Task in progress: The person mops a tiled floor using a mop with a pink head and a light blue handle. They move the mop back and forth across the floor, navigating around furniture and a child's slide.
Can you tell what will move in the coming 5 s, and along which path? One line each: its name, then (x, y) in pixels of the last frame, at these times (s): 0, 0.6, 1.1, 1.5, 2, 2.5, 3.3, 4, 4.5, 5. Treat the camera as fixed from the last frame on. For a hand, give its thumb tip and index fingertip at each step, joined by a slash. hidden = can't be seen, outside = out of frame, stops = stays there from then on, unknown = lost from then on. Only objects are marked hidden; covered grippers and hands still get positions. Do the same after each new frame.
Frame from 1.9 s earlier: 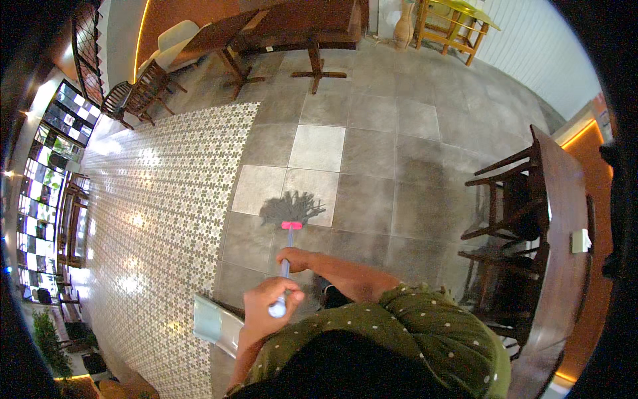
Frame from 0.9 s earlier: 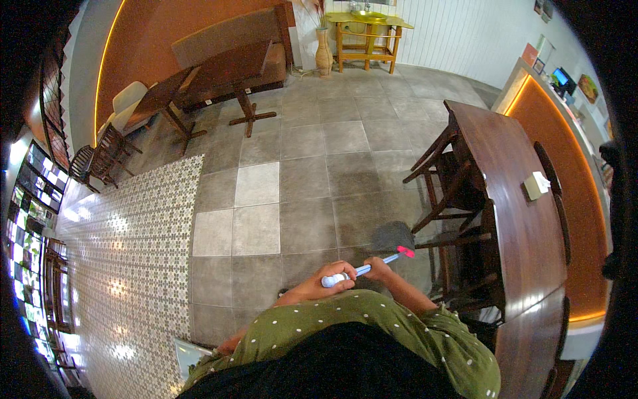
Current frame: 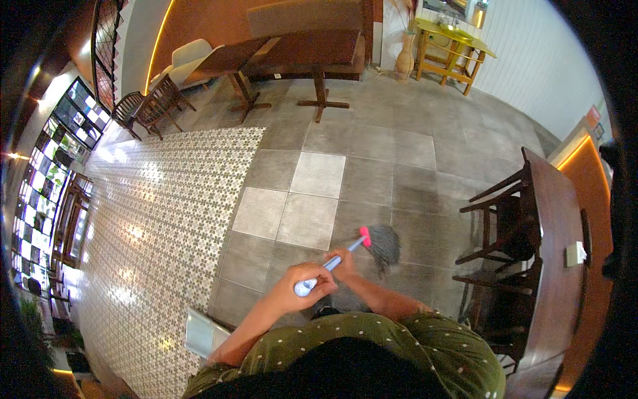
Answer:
mop with pink head and light blue handle: (357, 243) (374, 239) (460, 304) (459, 304) (469, 148) (460, 129) (446, 297) (455, 177) (431, 117) (426, 187)
left hand: (334, 289)/(329, 285) (335, 253)/(331, 258) (459, 286)/(454, 282) (470, 253)/(467, 251) (465, 124)/(460, 120) (465, 114)/(459, 113) (460, 238)/(460, 241) (438, 116)/(438, 115) (423, 91)/(416, 90) (422, 112)/(413, 114)
right hand: (326, 258)/(331, 258) (337, 267)/(339, 259) (418, 295)/(423, 295) (423, 281)/(427, 285) (435, 153)/(436, 160) (425, 141)/(429, 143) (414, 278)/(416, 283) (418, 166)/(418, 176) (393, 119)/(397, 125) (389, 169)/(393, 175)

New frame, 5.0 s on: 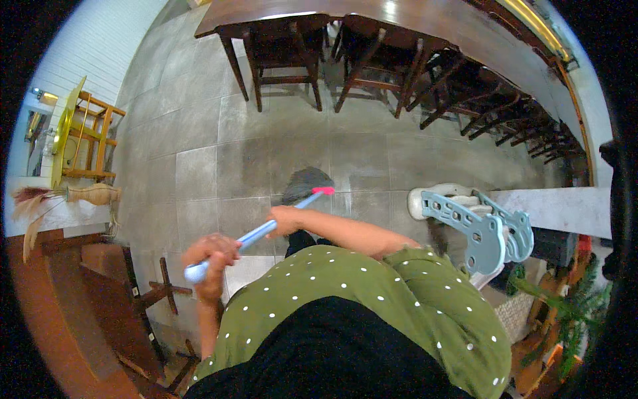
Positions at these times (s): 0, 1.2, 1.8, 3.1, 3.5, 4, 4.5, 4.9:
mop with pink head and light blue handle: (307, 201) (411, 244) (266, 248) (425, 282) (423, 288) (367, 307) (247, 332) (294, 347)
left hand: (222, 254)/(224, 263) (353, 287)/(349, 281) (221, 340)/(217, 338) (391, 339)/(389, 332) (391, 350)/(391, 345) (312, 385)/(312, 382) outside outside
right hand: (269, 240)/(274, 231) (360, 246)/(365, 242) (244, 269)/(245, 266) (379, 281)/(384, 278) (377, 285)/(381, 281) (322, 303)/(330, 303) (238, 337)/(242, 333) (264, 347)/(264, 341)

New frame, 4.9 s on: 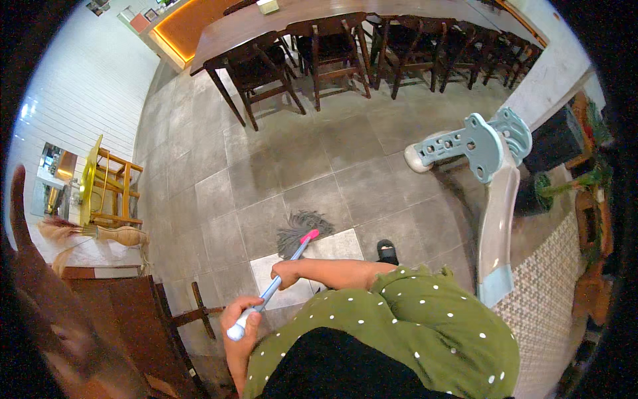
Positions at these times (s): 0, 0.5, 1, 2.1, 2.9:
mop with pink head and light blue handle: (300, 248) (398, 212) (445, 188) (442, 195) (454, 203)
left hand: (260, 310)/(258, 303) (360, 272)/(356, 265) (423, 247)/(421, 242) (412, 254)/(409, 251) (405, 259)/(401, 257)
right hand: (282, 290)/(281, 285) (363, 258)/(359, 250) (407, 230)/(410, 222) (402, 235)/(402, 222) (420, 232)/(417, 218)

